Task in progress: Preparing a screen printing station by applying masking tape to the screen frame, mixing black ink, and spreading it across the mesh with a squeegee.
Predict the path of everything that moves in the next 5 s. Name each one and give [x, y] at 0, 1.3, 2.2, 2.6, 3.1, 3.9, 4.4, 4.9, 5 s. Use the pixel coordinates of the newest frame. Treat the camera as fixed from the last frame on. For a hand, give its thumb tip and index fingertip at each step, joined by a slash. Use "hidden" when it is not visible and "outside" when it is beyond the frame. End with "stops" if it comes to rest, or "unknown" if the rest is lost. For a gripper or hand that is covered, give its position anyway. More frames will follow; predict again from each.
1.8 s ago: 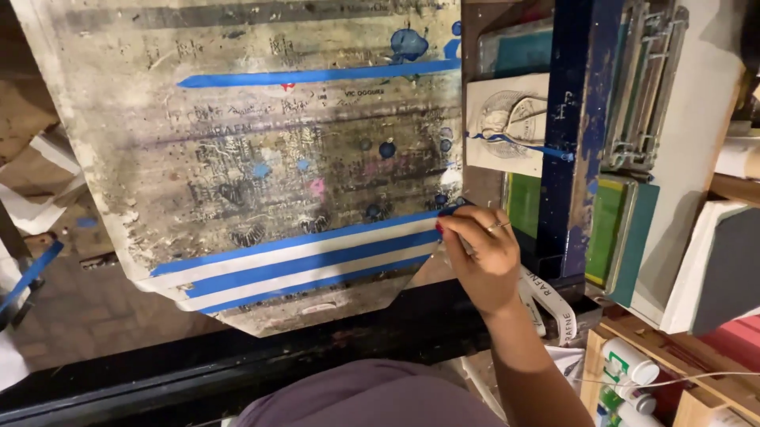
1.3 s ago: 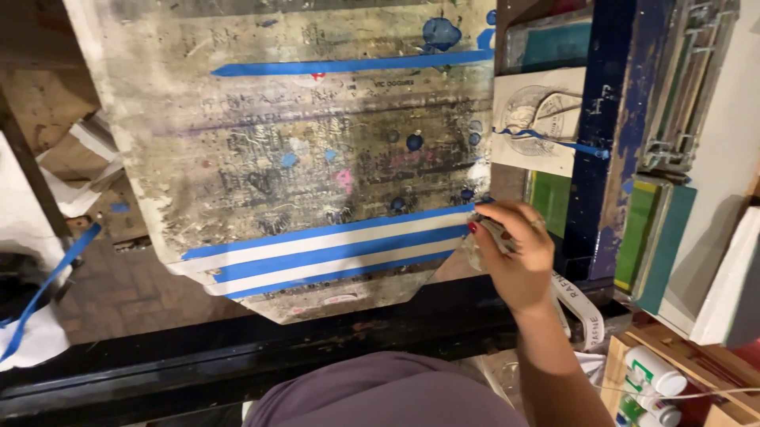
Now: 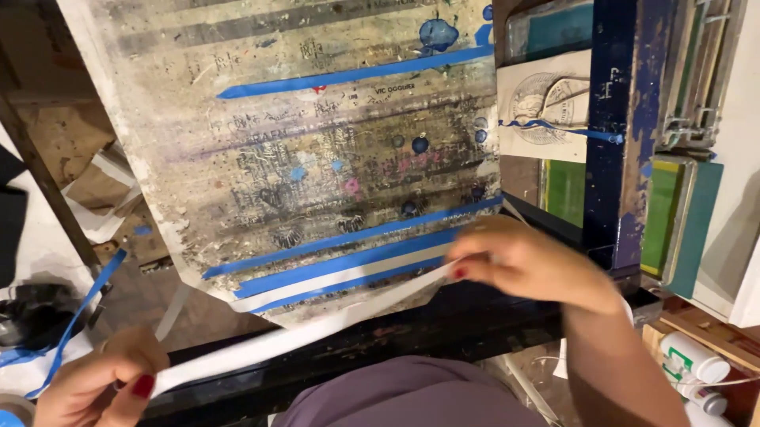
white ribbon strip: [303, 333] [355, 248] [358, 247] [359, 247] [361, 248] [363, 246] [363, 245] [355, 246] [354, 245]
left hand: [150, 375]/[135, 402] [227, 283]/[217, 290] [225, 284]/[217, 286] [227, 280]/[219, 287] [231, 277]/[198, 281] [355, 313]/[350, 262] [396, 310]/[389, 249] [445, 303]/[445, 230] [445, 303]/[453, 224]
right hand: [455, 277]/[449, 274] [483, 218]/[487, 225] [484, 218]/[491, 227] [484, 216]/[491, 227] [484, 217]/[492, 227] [484, 217]/[490, 226] [485, 217]/[492, 227] [475, 215]/[489, 227] [473, 214]/[489, 225]

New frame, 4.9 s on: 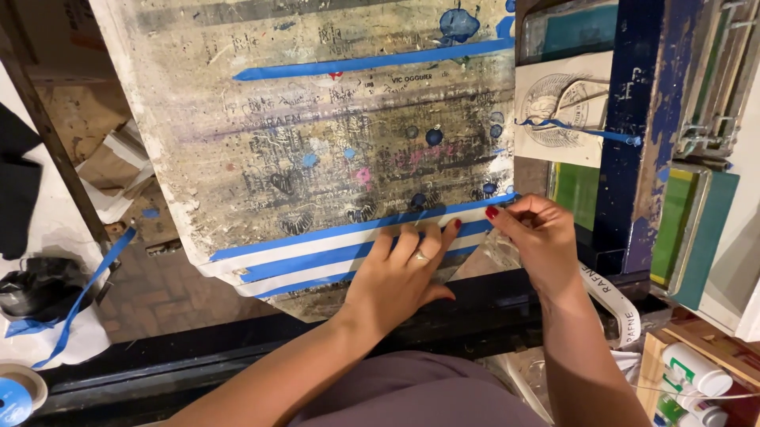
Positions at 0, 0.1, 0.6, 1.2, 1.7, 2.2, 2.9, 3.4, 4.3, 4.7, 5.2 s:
white ribbon strip: [332, 269] [332, 269] [332, 269] [332, 269] [376, 262] [398, 260] [376, 266] stops
left hand: [449, 298]/[454, 225] [450, 299]/[462, 220] [452, 297]/[479, 211] [459, 310]/[457, 212] [347, 293]/[342, 267] [387, 316]/[390, 273] [333, 344]/[312, 287] [324, 332]/[289, 284] [257, 293]/[244, 305] [244, 292]/[242, 298] [245, 292]/[240, 297]
right hand: [484, 212]/[498, 224] [483, 211]/[498, 223] [497, 206]/[531, 190] [513, 204]/[494, 209] [480, 245]/[480, 251] [492, 247]/[492, 243] stops

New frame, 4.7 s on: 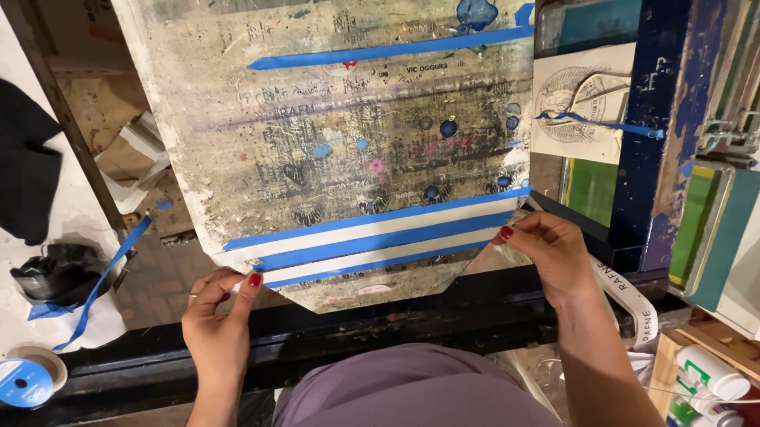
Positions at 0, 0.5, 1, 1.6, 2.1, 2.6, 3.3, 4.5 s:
left hand: [255, 279]/[252, 285] [256, 279]/[250, 284] [256, 276]/[252, 284] [274, 296]/[286, 283] [282, 312]/[294, 280] [294, 304]/[312, 274] [374, 310]/[373, 261] [461, 326]/[463, 237]

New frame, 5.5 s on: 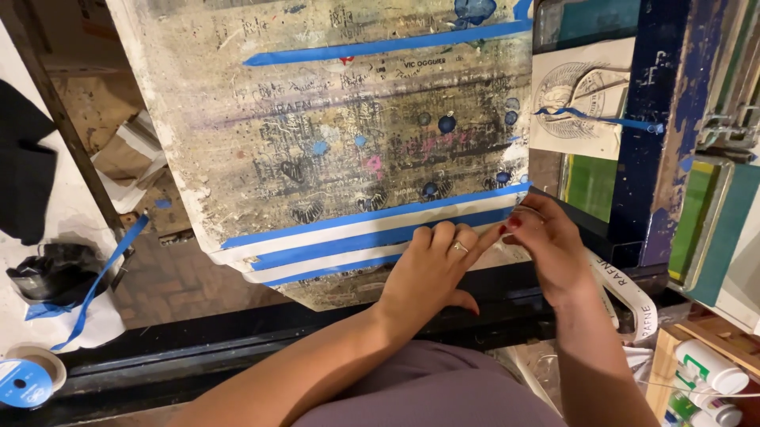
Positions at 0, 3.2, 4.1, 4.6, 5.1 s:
green and yellow printing screen with metal frame: hidden [434, 103] [399, 139] [399, 135] [396, 130]
right hand: [517, 221]/[522, 202] outside [565, 244]/[540, 214] [577, 237]/[534, 204] [568, 230]/[517, 200]

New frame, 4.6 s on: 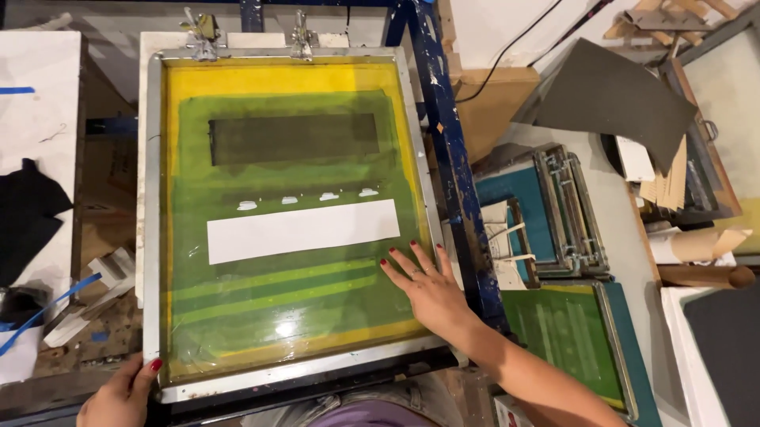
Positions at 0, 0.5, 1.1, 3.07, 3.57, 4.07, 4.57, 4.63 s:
green and yellow printing screen with metal frame: [294, 223] [290, 217] [298, 205] stops
left hand: [154, 359]/[146, 359] [151, 363]/[156, 351] outside/[96, 398] outside outside outside outside outside
right hand: [422, 289]/[383, 262] [416, 286]/[374, 262] [209, 366]/[224, 294] unknown

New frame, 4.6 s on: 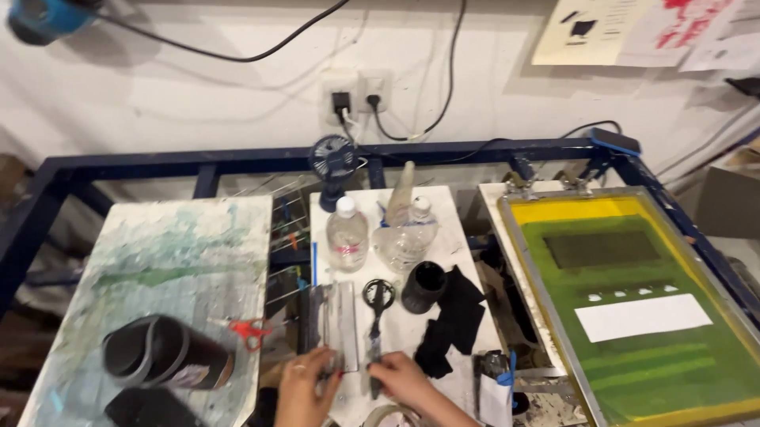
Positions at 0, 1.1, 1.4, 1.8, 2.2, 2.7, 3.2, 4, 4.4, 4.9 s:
ink-stained palette knife: [374, 350] [406, 356] [417, 357] [479, 389] [550, 397] [525, 387] outside [464, 401] outside outside
black ink jar: [423, 287] [423, 287] [423, 287] [421, 286] [441, 329] [435, 350] [430, 357] [435, 381] [424, 379] [443, 390]
left hand: [337, 370]/[333, 351] [334, 295]/[332, 268] [356, 325]/[365, 307] [418, 319]/[411, 264] [439, 346]/[445, 305] [427, 375]/[442, 329] [426, 354]/[424, 335] [446, 391]/[438, 358] [448, 396]/[418, 355] [459, 400]/[439, 368]
right hand: [367, 368]/[381, 381] [415, 381]/[417, 357] [426, 374]/[421, 367] [514, 425]/[512, 404] outside outside/[563, 408] outside outside/[482, 411] outside outside

